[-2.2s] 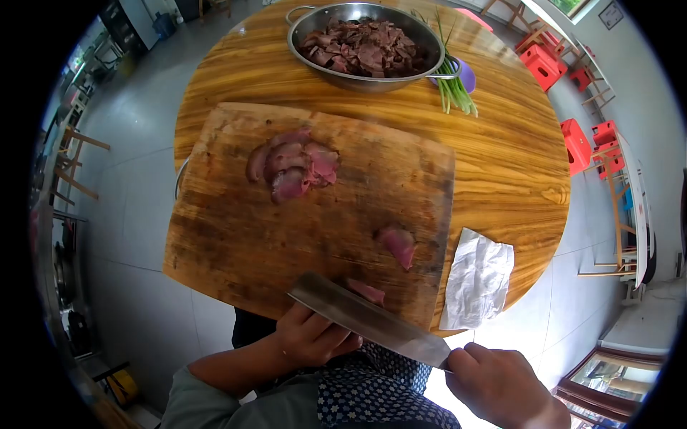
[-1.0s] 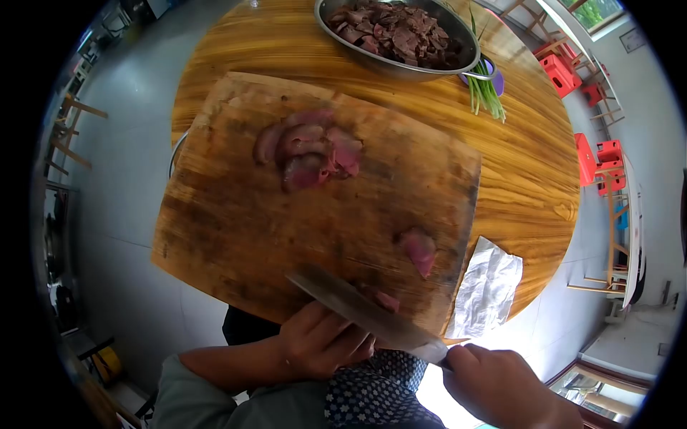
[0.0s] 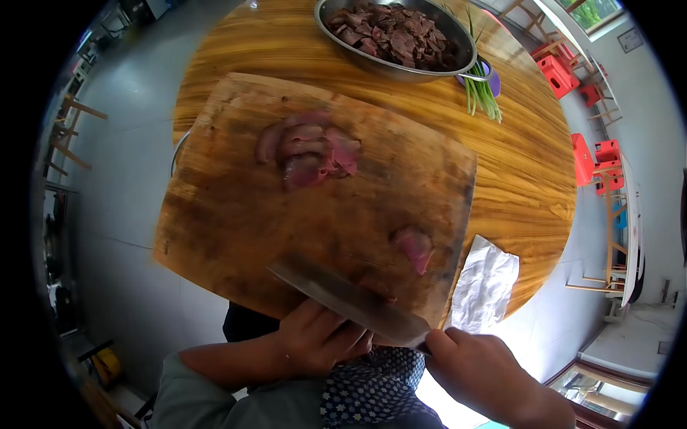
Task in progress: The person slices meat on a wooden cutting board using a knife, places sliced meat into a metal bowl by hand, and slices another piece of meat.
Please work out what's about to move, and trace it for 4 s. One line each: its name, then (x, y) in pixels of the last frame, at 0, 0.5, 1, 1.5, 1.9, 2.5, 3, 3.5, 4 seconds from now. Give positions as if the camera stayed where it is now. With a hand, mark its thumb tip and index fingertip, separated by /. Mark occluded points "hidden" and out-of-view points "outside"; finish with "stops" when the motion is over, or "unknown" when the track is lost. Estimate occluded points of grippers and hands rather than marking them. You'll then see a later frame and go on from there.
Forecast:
steel cleaver: (350, 301) (339, 292) (405, 246) (376, 327) (399, 339) (349, 316) (352, 303) (341, 302) (341, 294)
dark chunk of meat: (372, 292) (371, 290) (371, 310) (370, 300) (371, 299) (370, 298) (372, 299) (370, 296) (369, 294)
left hand: (368, 332)/(371, 313) (363, 330)/(370, 312) (367, 332)/(374, 317) (362, 333)/(363, 318) (364, 333)/(364, 318) (364, 342)/(365, 326) (365, 333)/(364, 316) stops
right hand: (429, 361)/(438, 351) (416, 346)/(427, 339) (468, 344)/(481, 334) (453, 386)/(461, 381) (474, 395)/(477, 388) (437, 371)/(440, 360) (435, 366)/(444, 355) (427, 366)/(432, 354) (421, 354)/(428, 346)

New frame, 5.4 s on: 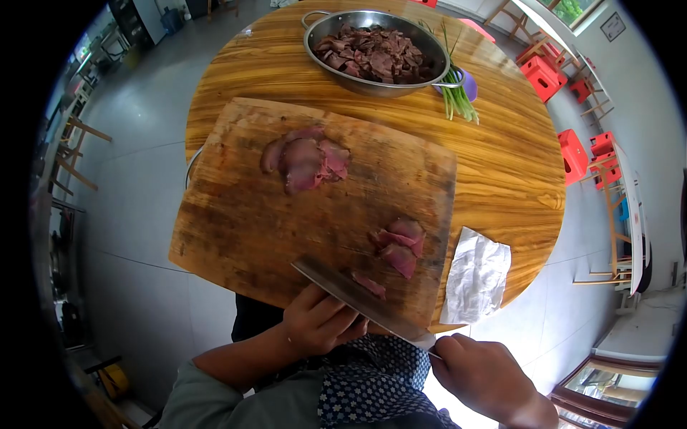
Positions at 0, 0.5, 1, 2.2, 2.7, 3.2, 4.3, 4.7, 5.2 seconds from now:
steel cleaver: (365, 304) (394, 319) (384, 319) (372, 209) (363, 304) (391, 326) (385, 316) (304, 265) (393, 223)
right hand: (432, 364)/(445, 359) (469, 367)/(467, 355) (449, 369)/(453, 366) (418, 282)/(421, 261) (424, 368)/(440, 362) (462, 381)/(462, 373) (448, 365)/(449, 358) (385, 325)/(387, 311) (441, 314)/(455, 309)

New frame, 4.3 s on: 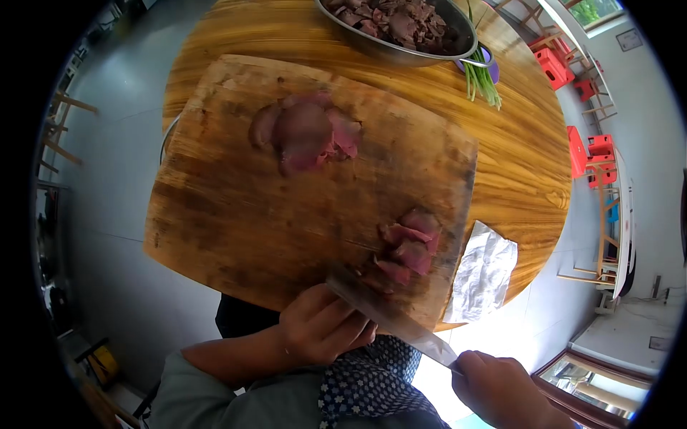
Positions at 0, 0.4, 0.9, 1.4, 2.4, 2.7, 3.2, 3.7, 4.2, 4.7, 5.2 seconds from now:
steel cleaver: (391, 319) (304, 266) (422, 225) (372, 309) (381, 320) (330, 289) (340, 284) (432, 219) (366, 315) (387, 334) (382, 327)
dark chunk of meat: (370, 287) (369, 295) (367, 306) (368, 301) (367, 290) (366, 291) (360, 291) (366, 312) (365, 300) (364, 292) (365, 293)
left hand: (367, 322)/(368, 304) (372, 324)/(372, 302) (368, 322)/(367, 310) (370, 324)/(370, 309) (368, 323)/(371, 306) (368, 327)/(369, 301) (364, 321)/(361, 307) (360, 329)/(364, 315) (360, 327)/(365, 312) (355, 329)/(358, 315) (359, 334)/(365, 311)
right hand: (457, 374)/(458, 366) (398, 337)/(400, 321) (465, 332)/(478, 325) (436, 381)/(449, 377) (444, 379)/(451, 371) (420, 358)/(429, 344) (417, 350)/(425, 337) (470, 327)/(472, 309) (434, 380)/(448, 372) (459, 392)/(462, 388) (453, 382)/(457, 378)

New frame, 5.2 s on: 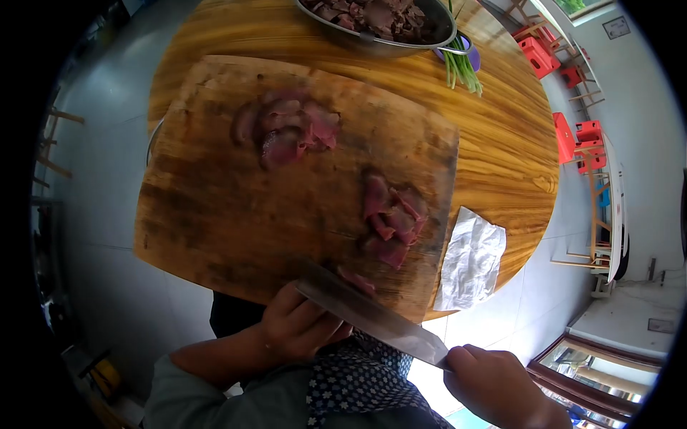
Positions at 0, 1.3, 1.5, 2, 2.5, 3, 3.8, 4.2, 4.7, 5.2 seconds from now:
steel cleaver: (371, 316) (272, 251) (356, 209) (473, 235) (341, 344) (357, 333) (340, 307) (440, 266) (436, 287) (433, 296)
dark chunk of meat: (352, 283) (345, 293) (348, 298) (344, 289) (340, 281) (345, 280) (347, 278) (346, 297) (339, 295) (332, 292)
left hand: (348, 325)/(352, 301) (346, 315)/(348, 300) (347, 315)/(347, 302) (352, 316)/(359, 308) (338, 333)/(348, 313) (337, 334)/(351, 310) (350, 325)/(356, 311) (364, 322)/(368, 301) (367, 312)/(366, 310) (351, 291)/(360, 279)
right hand: (447, 370)/(451, 365) (377, 313)/(382, 296) (410, 299)/(413, 281) (450, 330)/(445, 313) (435, 380)/(441, 366) (443, 379)/(445, 375) (409, 364)/(418, 349) (439, 347)/(441, 339) (436, 359)/(440, 349) (432, 364)/(437, 357)

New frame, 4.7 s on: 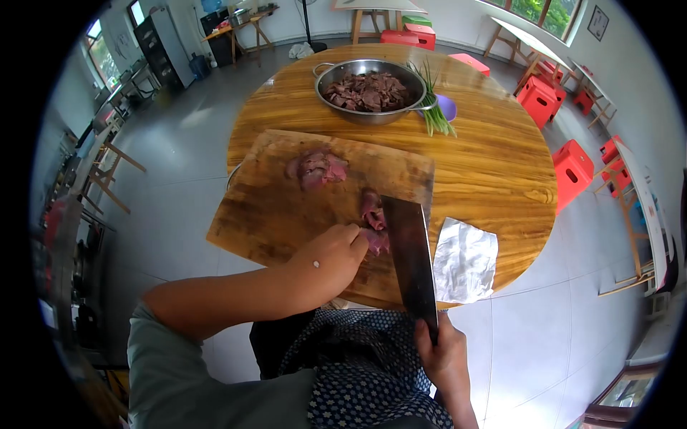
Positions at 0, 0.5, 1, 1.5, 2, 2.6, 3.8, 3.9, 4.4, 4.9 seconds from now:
steel cleaver: (410, 255) (407, 261) (412, 263) (437, 266) (541, 386) (535, 375) (480, 223) (469, 218) (429, 208) (353, 260)
left hand: (355, 266)/(353, 262) (347, 254)/(351, 243) (348, 248)/(344, 240) (304, 206)/(308, 197) (531, 185)/(534, 167) (530, 341)/(559, 311) (192, 183)/(190, 163) (191, 189)/(191, 170) (303, 257)/(299, 237) (340, 281)/(340, 260)
right hand: (421, 325)/(425, 317) (417, 329)/(423, 326) (417, 328)/(422, 324) (430, 332)/(429, 323) (517, 387)/(513, 388) (507, 387)/(501, 389) (467, 287)/(466, 283) (458, 282)/(459, 278) (429, 280)/(443, 284) (403, 304)/(405, 288)

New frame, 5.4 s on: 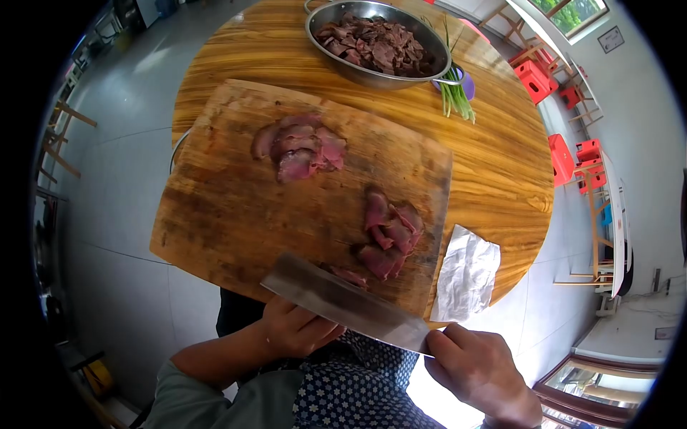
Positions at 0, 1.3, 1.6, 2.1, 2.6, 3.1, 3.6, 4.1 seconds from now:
steel cleaver: (346, 305) (335, 301) (342, 303) (320, 283) (305, 275) (320, 277) (381, 213) (347, 302)
dark chunk of meat: (343, 279) (347, 282) (348, 281) (342, 277) (342, 276) (342, 296) (340, 289) (341, 282)
right hand: (427, 357)/(435, 349) (425, 346)/(431, 337) (427, 346)/(432, 340) (414, 332)/(421, 321) (391, 322)/(396, 309) (401, 324)/(403, 313) (436, 311)/(438, 294) (425, 358)/(441, 351)

